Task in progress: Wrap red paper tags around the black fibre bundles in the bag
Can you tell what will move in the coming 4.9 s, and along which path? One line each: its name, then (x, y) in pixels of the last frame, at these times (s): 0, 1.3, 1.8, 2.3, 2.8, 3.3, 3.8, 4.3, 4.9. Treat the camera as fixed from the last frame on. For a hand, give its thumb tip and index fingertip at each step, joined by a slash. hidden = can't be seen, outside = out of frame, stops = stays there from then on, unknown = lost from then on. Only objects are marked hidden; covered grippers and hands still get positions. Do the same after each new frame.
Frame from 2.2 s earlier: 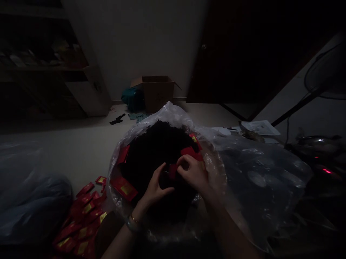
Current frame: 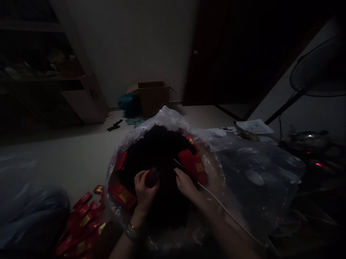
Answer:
left hand: (156, 177)/(150, 171) (157, 179)/(151, 171) (159, 182)/(155, 171) (161, 183)/(156, 172) (162, 183)/(157, 174) (161, 181)/(155, 177) (159, 180)/(156, 173) (159, 178)/(153, 174) (160, 178)/(152, 174)
right hand: (177, 178)/(171, 170) (168, 183)/(164, 177) (162, 174)/(158, 167) (167, 173)/(160, 168) (161, 175)/(158, 169) (158, 182)/(156, 170) (157, 180)/(150, 169) (168, 204)/(162, 173) (167, 187)/(163, 181)

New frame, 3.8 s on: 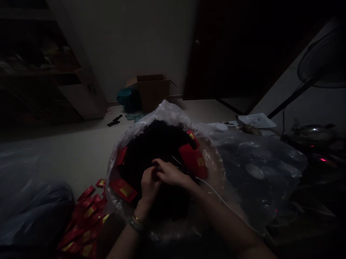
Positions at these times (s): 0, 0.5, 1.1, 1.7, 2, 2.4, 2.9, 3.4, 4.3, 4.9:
left hand: (160, 175)/(156, 168) (160, 173)/(153, 169) (160, 173)/(153, 169) (160, 174)/(154, 170) (160, 174)/(153, 170) (161, 176)/(155, 167) (165, 182)/(161, 173) (164, 179)/(160, 172) (162, 176)/(157, 171) (161, 174)/(159, 163)
right hand: (157, 175)/(150, 164) (168, 197)/(163, 168) (167, 181)/(164, 176) (164, 171)/(157, 162) (164, 169)/(157, 162) (156, 184)/(157, 177) (162, 185)/(161, 180) (165, 168)/(160, 168) (172, 178)/(170, 176) (163, 173)/(161, 175)

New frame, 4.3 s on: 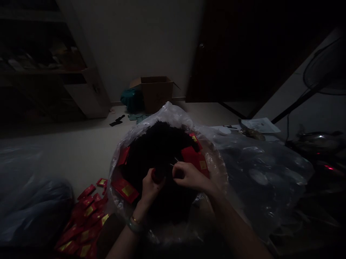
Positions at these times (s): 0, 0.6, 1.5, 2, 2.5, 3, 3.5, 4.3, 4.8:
red foil packet with gold label: (158, 176) (162, 178) (163, 186) (165, 181) (165, 180) (165, 180) (164, 182) (160, 181) (158, 180)
left hand: (164, 177)/(159, 172) (164, 175)/(162, 164) (168, 177)/(161, 179) (164, 180)/(161, 180) (162, 176)/(163, 173) (163, 174)/(163, 168) (161, 170)/(161, 171) (168, 178)/(166, 175) (167, 175)/(164, 171)
right hand: (174, 180)/(172, 178) (165, 174)/(163, 176) (168, 185)/(171, 183) (172, 179)/(171, 177) (169, 177)/(170, 174) (167, 175)/(163, 170) (164, 171)/(166, 170) (168, 166)/(167, 163) (180, 167)/(180, 160)

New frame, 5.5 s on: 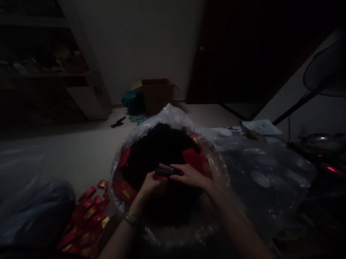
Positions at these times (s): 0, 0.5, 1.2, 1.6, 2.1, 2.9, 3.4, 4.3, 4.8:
red foil packet with gold label: (161, 184) (161, 186) (161, 186) (161, 187) (161, 188) (162, 187) (163, 191) (125, 155) (125, 155)
black corded heat-sealing tongs: (173, 172) (171, 173) (172, 173) (173, 173) (173, 175) (180, 174) (181, 180) stops
stack of flat red packets: (192, 160) (192, 160) (192, 160) (192, 160) (192, 160) (192, 160) (192, 160) (186, 159) (182, 163)
left hand: (169, 179)/(166, 176) (170, 182)/(167, 178) (169, 181)/(166, 177) (166, 176)/(165, 172) (162, 173)/(163, 172) (164, 173)/(164, 175) (160, 169)/(163, 175) (167, 174)/(167, 173) (167, 175)/(167, 173)
right hand: (170, 177)/(167, 166) (169, 176)/(168, 174) (169, 177)/(167, 172) (170, 177)/(167, 173) (165, 177)/(164, 174) (171, 169)/(172, 163) (165, 173)/(165, 177) (188, 164)/(193, 154) (189, 168)/(187, 158)

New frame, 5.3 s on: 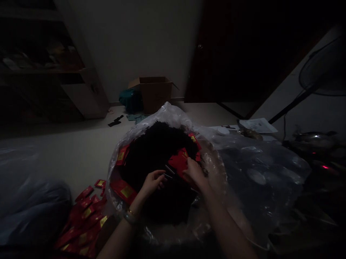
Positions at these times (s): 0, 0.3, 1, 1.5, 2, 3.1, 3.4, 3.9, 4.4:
red foil packet with gold label: hidden hidden hidden hidden (162, 168) (162, 175) stops
left hand: (166, 175)/(166, 172) (166, 176)/(166, 173) (166, 176)/(166, 173) (166, 176)/(166, 173) (160, 169)/(162, 172) (160, 170)/(162, 169) (157, 168)/(156, 162) (156, 165)/(160, 166) (151, 164)/(159, 168)
right hand: (185, 172)/(185, 164) (187, 168)/(184, 165) (189, 163)/(185, 157) (189, 170)/(188, 167) (171, 169)/(173, 158) (169, 170)/(170, 173) (167, 172)/(168, 170) (166, 169)/(165, 174) (168, 174)/(164, 175)

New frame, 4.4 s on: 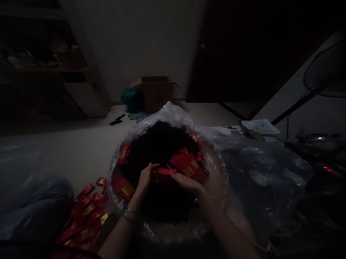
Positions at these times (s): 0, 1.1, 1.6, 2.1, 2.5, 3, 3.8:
red foil packet with gold label: (163, 174) (165, 173) (160, 170) (155, 169) stops
left hand: (153, 162)/(160, 167) (162, 178)/(166, 166) (158, 175)/(160, 164) (157, 170)/(154, 161) (157, 170)/(153, 162) (158, 170)/(154, 161) (159, 173)/(156, 161)
right hand: (169, 172)/(165, 174) (176, 165)/(171, 163) (177, 161)/(170, 170) (162, 176)/(162, 164) (161, 202)/(156, 180) (172, 191)/(165, 181) (164, 168)/(159, 162)

